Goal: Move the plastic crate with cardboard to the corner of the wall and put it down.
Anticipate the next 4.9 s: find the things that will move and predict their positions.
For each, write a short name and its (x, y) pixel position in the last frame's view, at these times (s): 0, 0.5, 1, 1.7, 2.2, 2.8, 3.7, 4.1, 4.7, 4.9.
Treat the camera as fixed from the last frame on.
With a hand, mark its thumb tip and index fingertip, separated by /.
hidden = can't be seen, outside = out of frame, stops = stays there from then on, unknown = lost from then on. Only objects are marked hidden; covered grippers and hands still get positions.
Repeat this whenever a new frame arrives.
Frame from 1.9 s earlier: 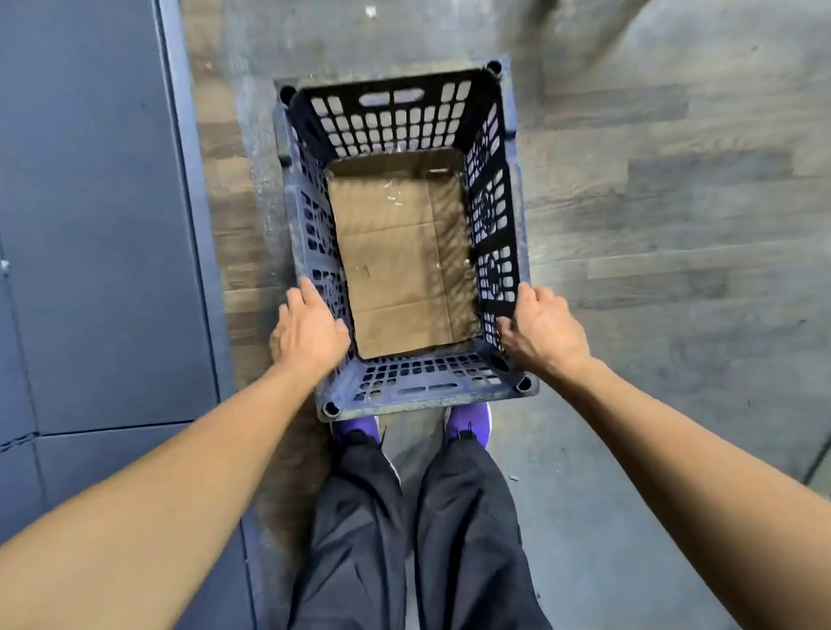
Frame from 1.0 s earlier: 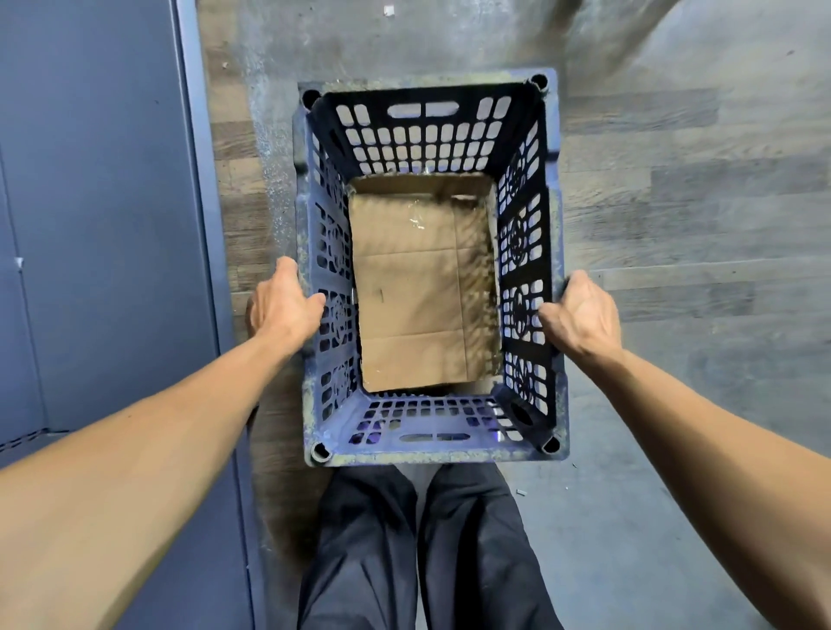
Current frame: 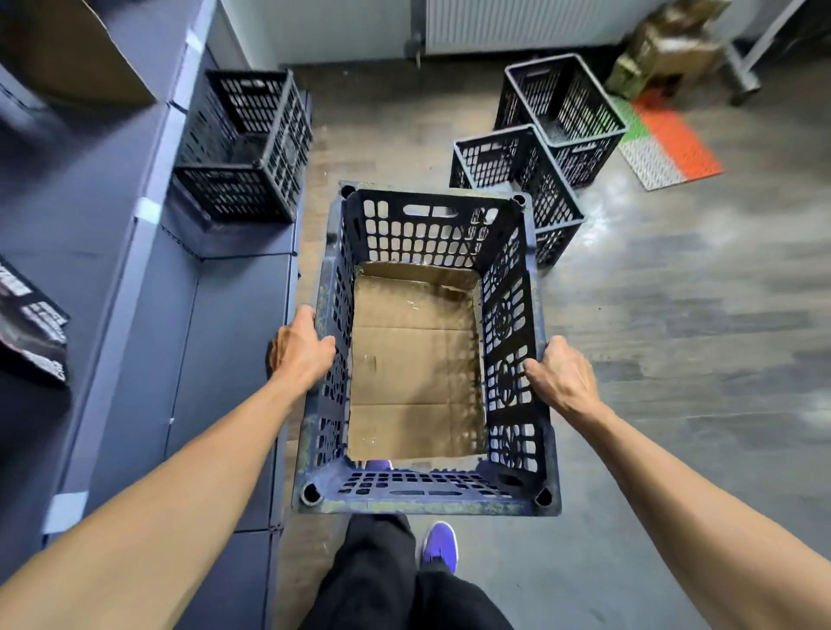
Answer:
dark blue plastic crate lined with cardboard: (426, 353) (385, 274) (404, 189) (399, 69) (369, 4) outside outside outside outside outside
left hand: (324, 336)/(312, 319) (273, 242)/(261, 238) (298, 152)/(287, 149) (310, 43)/(298, 41) outside outside outside outside outside outside
right hand: (537, 360)/(548, 362) (508, 251)/(517, 257) (513, 162)/(519, 157) (492, 41)/(500, 40) outside outside outside outside outside outside

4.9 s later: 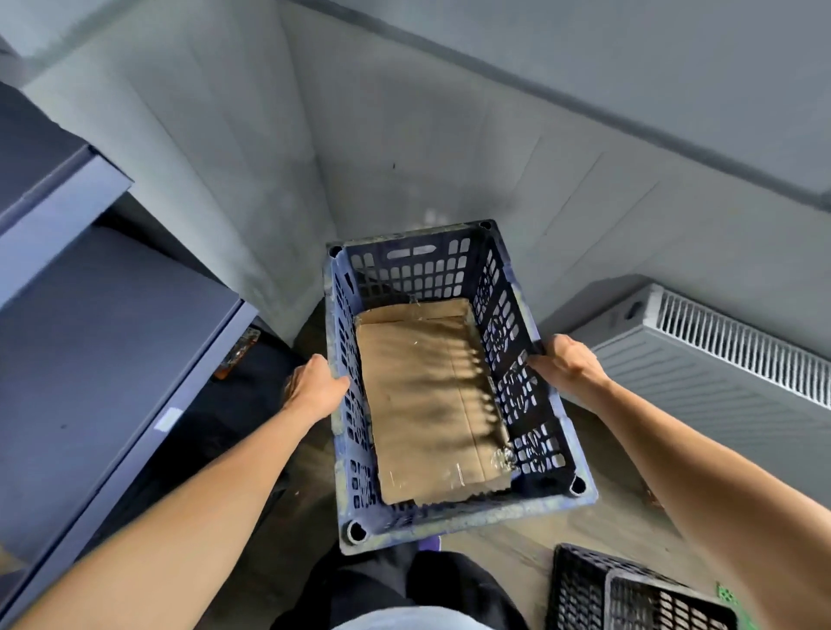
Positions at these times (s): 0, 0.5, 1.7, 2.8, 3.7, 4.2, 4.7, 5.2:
dark blue plastic crate lined with cardboard: (441, 387) (425, 367) (423, 364) (420, 355) (424, 351) stops
left hand: (348, 376)/(329, 381) (344, 377)/(334, 380) (400, 399)/(392, 399) (415, 384)/(403, 384) (427, 375)/(418, 369) (457, 403)/(453, 389) (505, 484)/(500, 464) (478, 464)/(473, 445)
right hand: (530, 357)/(542, 365) (495, 316)/(506, 325) (472, 329)/(471, 327) (475, 337)/(474, 321) (505, 354)/(502, 344) (523, 430)/(530, 416) (564, 548)/(569, 534) (512, 506)/(517, 493)

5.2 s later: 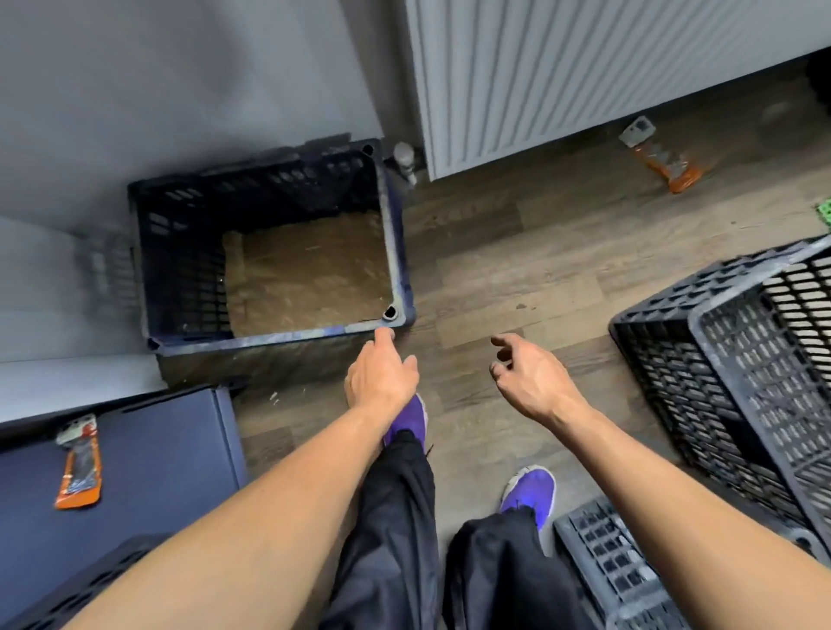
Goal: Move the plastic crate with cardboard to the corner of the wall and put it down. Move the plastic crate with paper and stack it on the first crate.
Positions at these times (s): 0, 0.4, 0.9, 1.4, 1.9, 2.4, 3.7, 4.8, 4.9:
dark blue plastic crate lined with cardboard: (275, 253) (275, 253) (275, 241) (377, 252) stops
black plastic crate with a sheet of paper: (630, 572) (630, 572) (630, 572) (630, 572) (630, 572) (630, 572) (630, 572) outside outside
left hand: (410, 352)/(390, 331) (394, 335)/(371, 309) (399, 300)/(391, 281) (401, 328)/(389, 300) (460, 369)/(453, 340) (620, 588)/(613, 535) outside/(688, 615) (645, 586)/(661, 588) (645, 590)/(665, 594)
right hand: (496, 365)/(495, 338) (408, 332)/(423, 313) (391, 292)/(395, 281) (401, 317)/(422, 297) (492, 384)/(505, 361) (672, 627)/(663, 598) outside outside outside

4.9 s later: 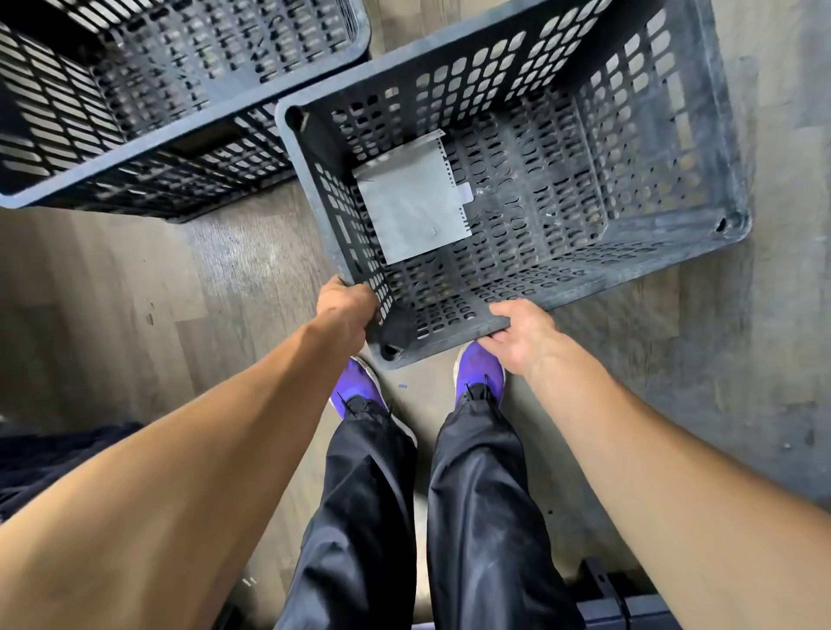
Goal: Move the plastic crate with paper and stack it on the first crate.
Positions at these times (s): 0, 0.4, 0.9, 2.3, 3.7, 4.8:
black plastic crate with a sheet of paper: (509, 182) (509, 188) (481, 216) outside outside outside
left hand: (368, 304)/(364, 288) (365, 324)/(374, 290) (235, 509)/(240, 443) outside outside outside
right hand: (485, 316)/(487, 310) (510, 326)/(507, 317) (507, 441)/(501, 416) unknown

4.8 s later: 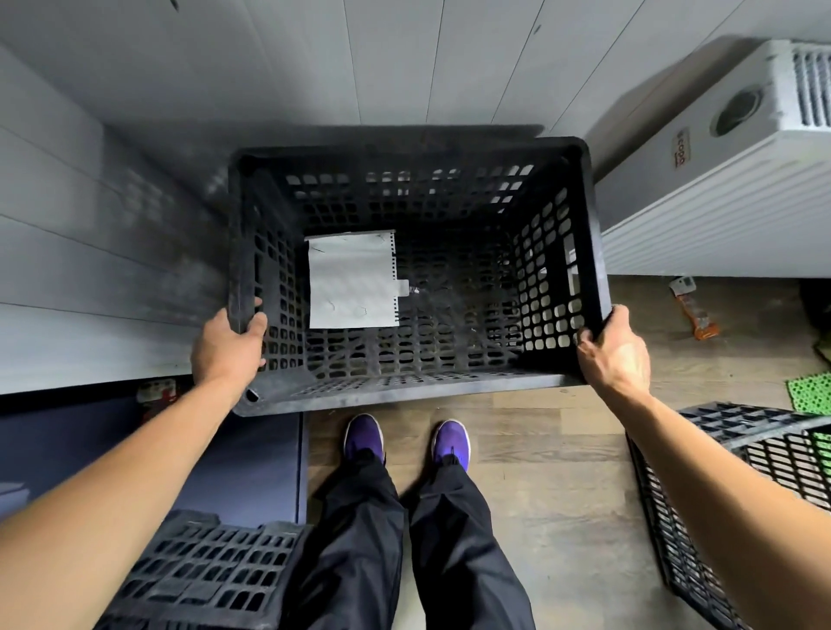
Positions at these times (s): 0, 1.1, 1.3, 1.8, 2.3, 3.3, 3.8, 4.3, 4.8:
black plastic crate with a sheet of paper: (418, 279) (429, 258) (428, 257) (433, 263) (447, 278) (444, 285) stops
left hand: (259, 309)/(259, 302) (269, 293)/(266, 291) (273, 299)/(269, 302) (274, 342)/(226, 305) (370, 377)/(369, 352) (375, 361)/(390, 369) (377, 359)/(386, 370) (380, 361)/(390, 369) (384, 373)/(389, 360)
right hand: (592, 330)/(608, 333) (593, 325)/(604, 318) (594, 331)/(605, 316) (586, 342)/(633, 304) (544, 365)/(553, 357) (544, 377)/(557, 369) (545, 377)/(577, 391) (553, 375)/(574, 377) (549, 374)/(582, 361)

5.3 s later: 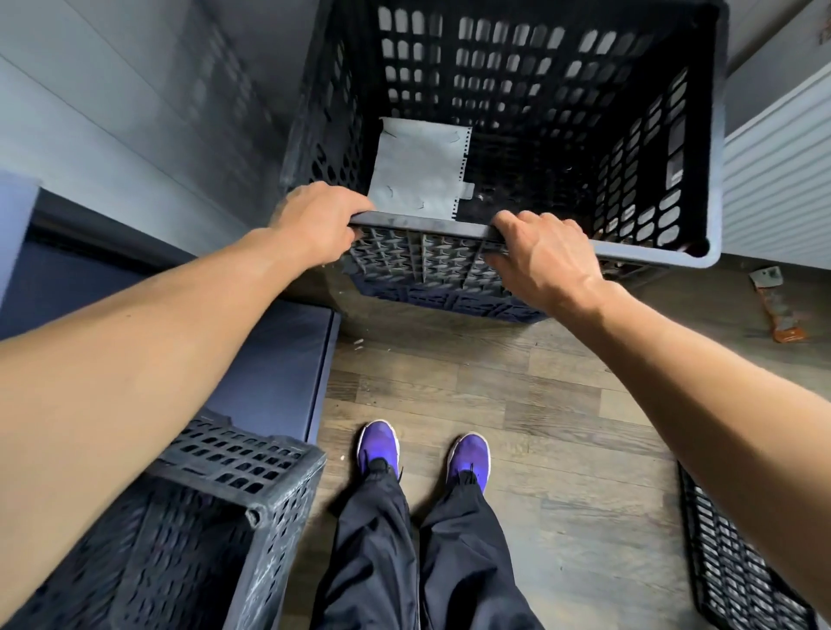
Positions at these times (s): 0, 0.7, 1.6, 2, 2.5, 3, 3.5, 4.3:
black plastic crate with a sheet of paper: (500, 145) (488, 147) (488, 136) (484, 138) (492, 124) (502, 135) (531, 135) (536, 194)
left hand: (352, 227)/(368, 227) (343, 223)/(353, 227) (347, 223)/(359, 223) (397, 237)/(386, 224) (402, 228)/(382, 227) (484, 251)/(475, 219) (574, 238)/(565, 250) (571, 247)/(556, 251)
right hand: (484, 249)/(499, 229) (463, 243)/(474, 243) (467, 239)/(479, 243) (471, 248)/(492, 241) (505, 245)/(541, 257) (554, 266)/(563, 250) (626, 254)/(604, 253) (649, 269)/(614, 247)

